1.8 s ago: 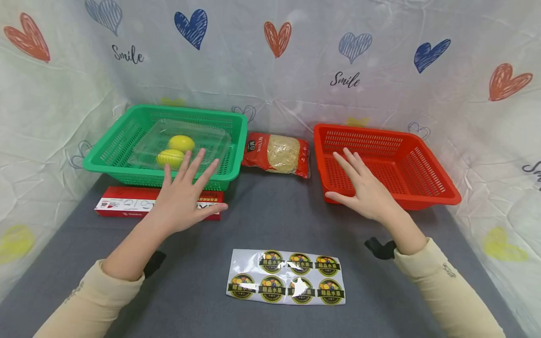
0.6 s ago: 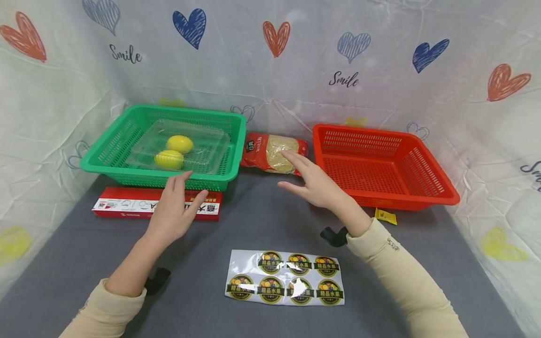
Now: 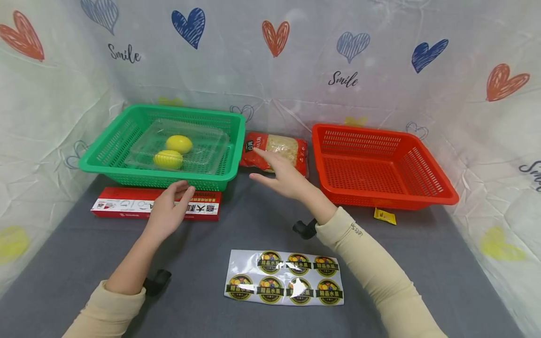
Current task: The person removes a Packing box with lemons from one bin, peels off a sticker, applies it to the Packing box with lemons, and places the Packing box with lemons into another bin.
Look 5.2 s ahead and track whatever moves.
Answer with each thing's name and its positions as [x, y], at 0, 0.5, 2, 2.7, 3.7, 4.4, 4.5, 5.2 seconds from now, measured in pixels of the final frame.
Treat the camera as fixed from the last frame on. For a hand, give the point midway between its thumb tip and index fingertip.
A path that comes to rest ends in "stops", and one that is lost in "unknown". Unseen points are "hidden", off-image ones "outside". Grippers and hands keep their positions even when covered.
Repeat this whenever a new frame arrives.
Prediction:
left hand: [187, 185] [185, 178] [180, 171] stops
right hand: [250, 163] [230, 159] [200, 149] [203, 145] [201, 145] [206, 139] [207, 138] [209, 132]

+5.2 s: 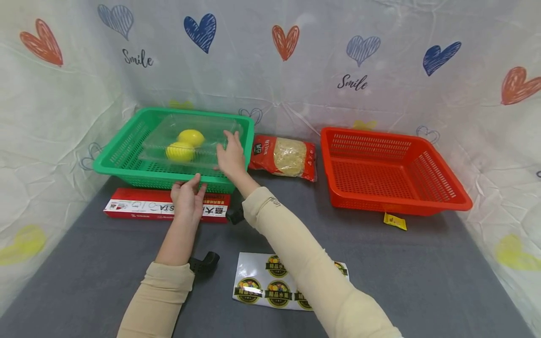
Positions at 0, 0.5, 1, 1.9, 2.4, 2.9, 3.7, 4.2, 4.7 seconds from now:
clear plastic box with two lemons: [191, 140] [189, 134] [198, 132] [244, 149] [268, 167] [286, 195] [288, 233] [287, 232] [282, 222]
right hand: [219, 135] [224, 125] [237, 124] [291, 141] [316, 163] [335, 192] [337, 232] [334, 232] [327, 223]

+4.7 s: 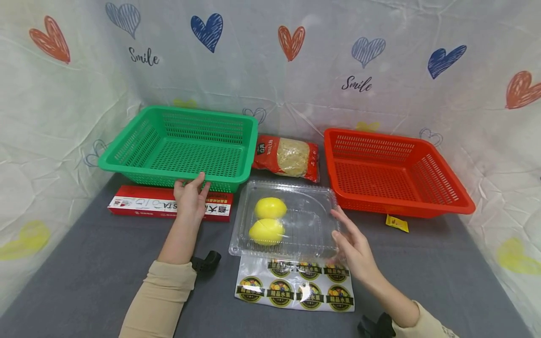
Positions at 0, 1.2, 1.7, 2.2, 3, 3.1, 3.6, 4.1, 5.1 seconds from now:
clear plastic box with two lemons: [286, 222] [285, 211] stops
left hand: [194, 172] [194, 172] [194, 172] [195, 173] [204, 187] [207, 191] [219, 211] [240, 237] [261, 261]
right hand: [330, 224] [324, 210] [323, 211] [324, 211] [339, 214] [341, 214] [336, 225] [321, 245] [292, 263]

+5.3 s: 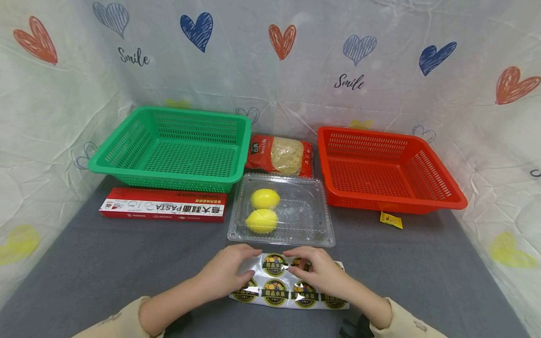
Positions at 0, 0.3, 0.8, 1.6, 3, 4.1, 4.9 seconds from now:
round black and gold sticker: [275, 265] [275, 265] [274, 267] [273, 267] [274, 267] [283, 268] [291, 264]
right hand: [283, 263] [280, 262] [277, 263] [275, 265] [275, 263] [285, 266] [295, 259]

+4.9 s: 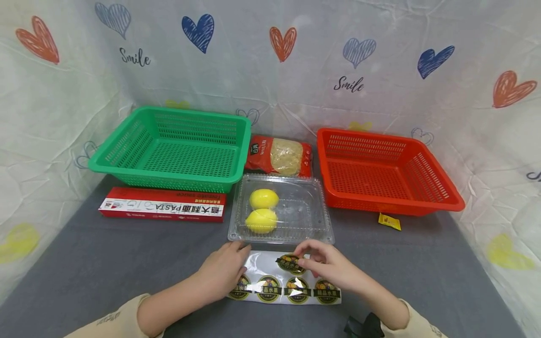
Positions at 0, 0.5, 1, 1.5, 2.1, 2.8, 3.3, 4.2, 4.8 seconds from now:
round black and gold sticker: [290, 264] [292, 260] [293, 244] [284, 228] [285, 215] [282, 193] [281, 198] stops
left hand: [246, 261] [270, 252] [280, 242] [272, 231] [270, 214] [271, 194] [270, 198] stops
right hand: [294, 259] [296, 253] [300, 240] [295, 230] [297, 217] [292, 194] [290, 198] [288, 201] [287, 202]

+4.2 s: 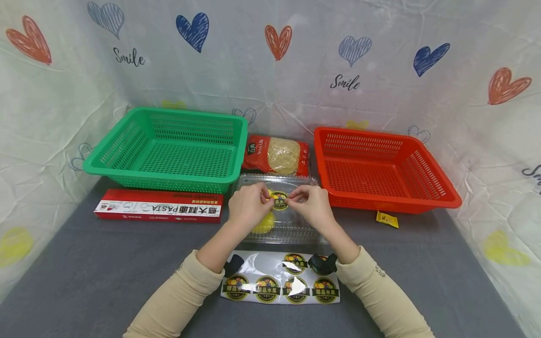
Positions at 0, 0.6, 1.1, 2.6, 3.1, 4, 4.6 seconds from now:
left hand: [267, 200] [267, 198] [264, 192] [242, 197] stops
right hand: [286, 200] [284, 202] [283, 198] [310, 195] [327, 195] [363, 199] [383, 205]

